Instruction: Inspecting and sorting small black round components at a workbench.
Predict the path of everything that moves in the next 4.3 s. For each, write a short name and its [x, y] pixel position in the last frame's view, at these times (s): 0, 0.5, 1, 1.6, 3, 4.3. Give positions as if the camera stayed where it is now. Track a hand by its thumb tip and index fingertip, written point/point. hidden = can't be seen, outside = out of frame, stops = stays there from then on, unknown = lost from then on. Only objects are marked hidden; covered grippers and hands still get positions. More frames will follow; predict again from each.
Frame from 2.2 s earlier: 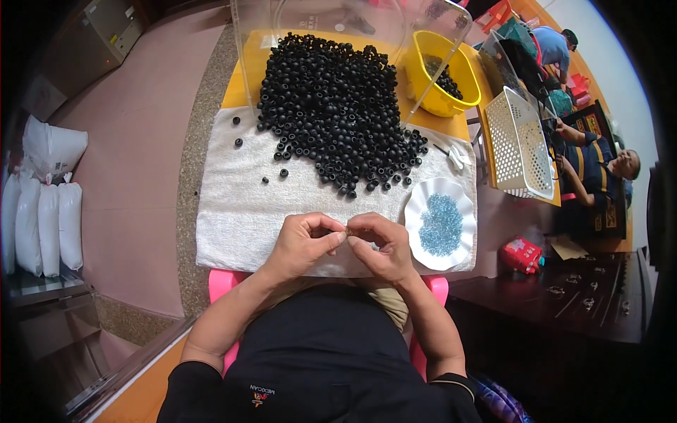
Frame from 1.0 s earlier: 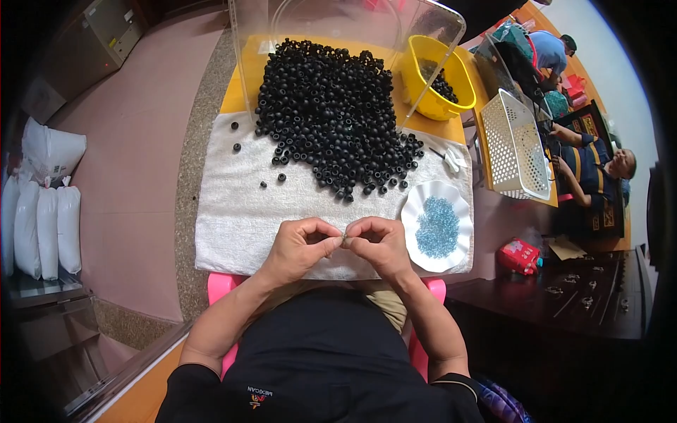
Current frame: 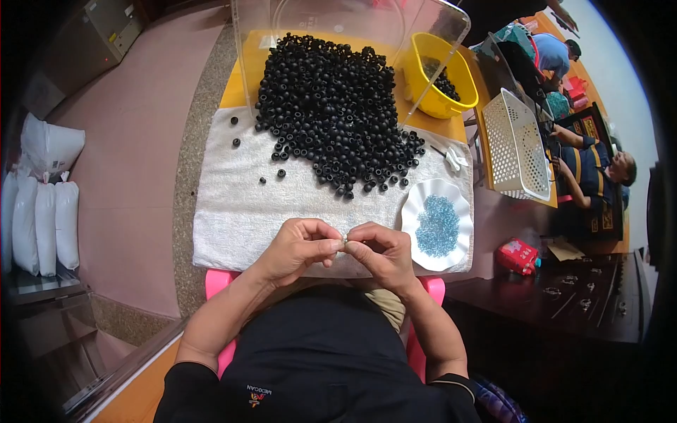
right hand: [351, 247]/[350, 241] [353, 251]/[356, 247] [358, 252]/[348, 243] [350, 243]/[344, 237] [349, 233]/[346, 228] [356, 230]/[353, 228]

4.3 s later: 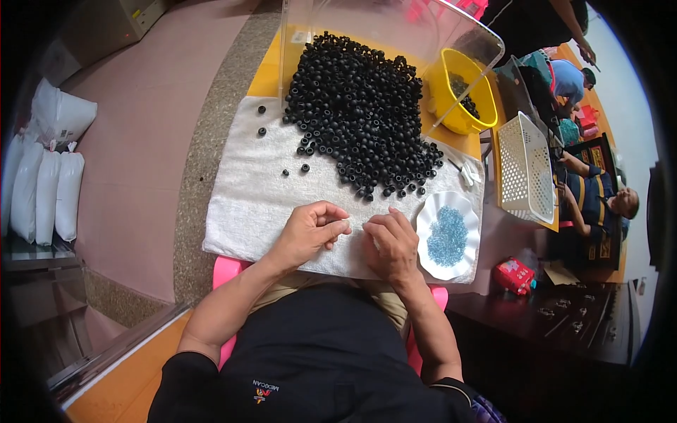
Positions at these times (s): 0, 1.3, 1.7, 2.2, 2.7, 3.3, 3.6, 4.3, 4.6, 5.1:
small black round cap: hidden [353, 228] [352, 226] [355, 228] hidden hidden hidden hidden hidden [351, 252]
left hand: [344, 223]/[347, 217] [350, 231]/[354, 230] [349, 229]/[352, 229] [350, 231]/[353, 230] [352, 238]/[355, 237] [349, 234]/[351, 232] [347, 231]/[348, 221] [339, 225]/[343, 218] [327, 239]/[336, 226] [344, 254]/[349, 246]
right hand: [371, 232]/[369, 230] [362, 235]/[362, 228] [359, 233]/[359, 226] [361, 236]/[362, 230] [362, 237]/[363, 237] [362, 236]/[365, 231] [370, 236]/[374, 231] [396, 236]/[401, 231] [394, 241]/[397, 237] [356, 260]/[358, 254]

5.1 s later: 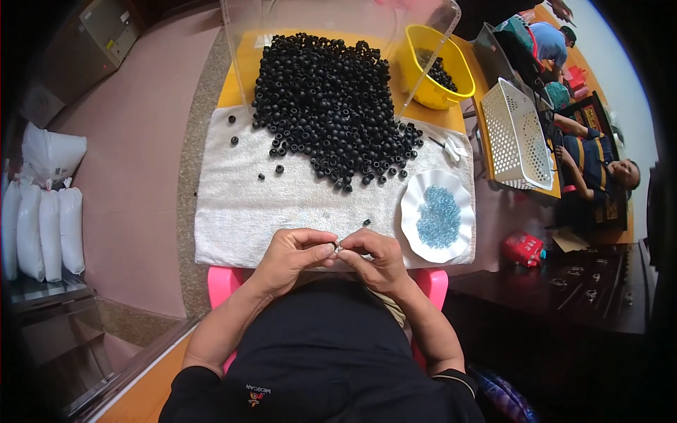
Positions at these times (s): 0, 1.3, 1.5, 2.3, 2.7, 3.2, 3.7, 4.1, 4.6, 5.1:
small black round cap: [336, 245] hidden hidden [344, 254] [343, 255] [343, 257] [346, 265] [345, 259] [344, 251] [343, 251]
left hand: [329, 249]/[335, 240] [336, 258]/[338, 250] [338, 263]/[339, 256] [336, 255]/[339, 249] [336, 254]/[342, 247] [336, 254]/[340, 249] [340, 263]/[341, 259] [340, 267]/[340, 261] [338, 252]/[338, 247] [338, 251]/[337, 247]
right hand: [342, 253]/[343, 247] [346, 252]/[345, 251] [346, 255]/[345, 257] [348, 256]/[347, 252] [349, 255]/[351, 251] [349, 262]/[350, 253] [353, 270]/[354, 262] [350, 272]/[347, 259] [371, 227]/[375, 223] [368, 233]/[369, 232]

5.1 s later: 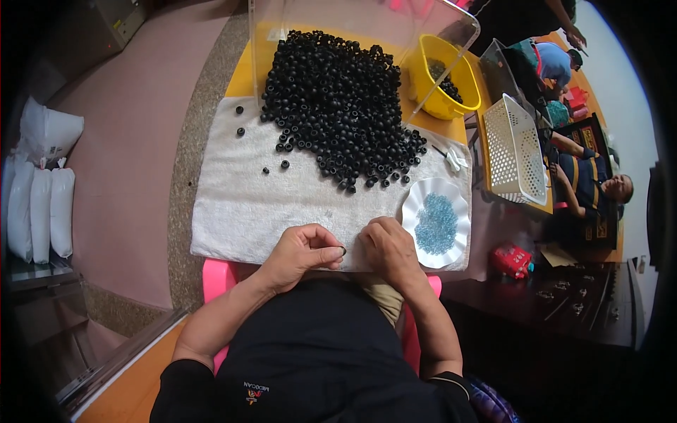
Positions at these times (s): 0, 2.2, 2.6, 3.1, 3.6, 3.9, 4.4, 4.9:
right hand: [367, 235]/[369, 234] [342, 255]/[353, 243] [341, 263]/[347, 254] [342, 260]/[346, 246] [340, 257]/[344, 244] [345, 259]/[351, 246] [524, 183]/[531, 180] [489, 100]/[497, 95]

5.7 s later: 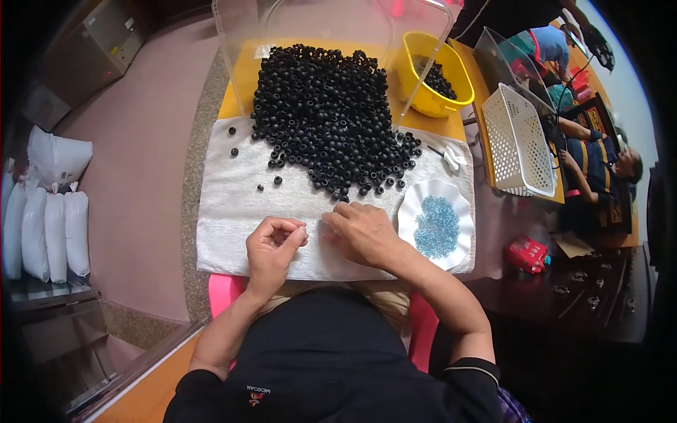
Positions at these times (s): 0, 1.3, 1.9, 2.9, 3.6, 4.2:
small black round cap: [277, 181] hidden hidden [311, 221] [319, 221] [323, 222]
left hand: [300, 231]/[297, 228] [288, 193]/[288, 185] [313, 231]/[311, 223] [303, 223]/[307, 213] [313, 223]/[312, 216] [318, 225]/[318, 218]
right hand: [334, 235]/[332, 221] [337, 231]/[339, 227] [340, 242]/[336, 236] [326, 237]/[322, 225] [334, 234]/[332, 220] [342, 237]/[341, 224]

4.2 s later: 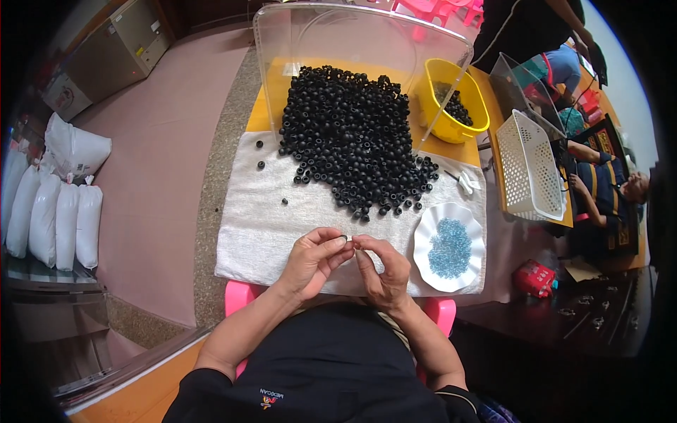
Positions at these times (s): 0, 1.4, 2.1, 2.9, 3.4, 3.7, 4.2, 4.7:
small black round cap: [344, 238] hidden [328, 236] [326, 235] [339, 250] [341, 253] [346, 256] hidden
small black cylindrical insert: hidden hidden hidden [328, 215] [336, 237] [341, 238] hidden hidden
left hand: [338, 240]/[339, 234] [345, 253]/[347, 250] [324, 242]/[322, 235] [322, 241]/[321, 232] [338, 255]/[341, 231] [339, 258]/[343, 235] [342, 261]/[347, 241] [343, 263]/[353, 251]
right hand: [361, 253]/[361, 241] [353, 258]/[353, 249] [338, 212]/[335, 213] [327, 217]/[328, 213] [341, 238]/[343, 236] [345, 241]/[347, 239] [351, 239]/[348, 233] [349, 244]/[344, 236]

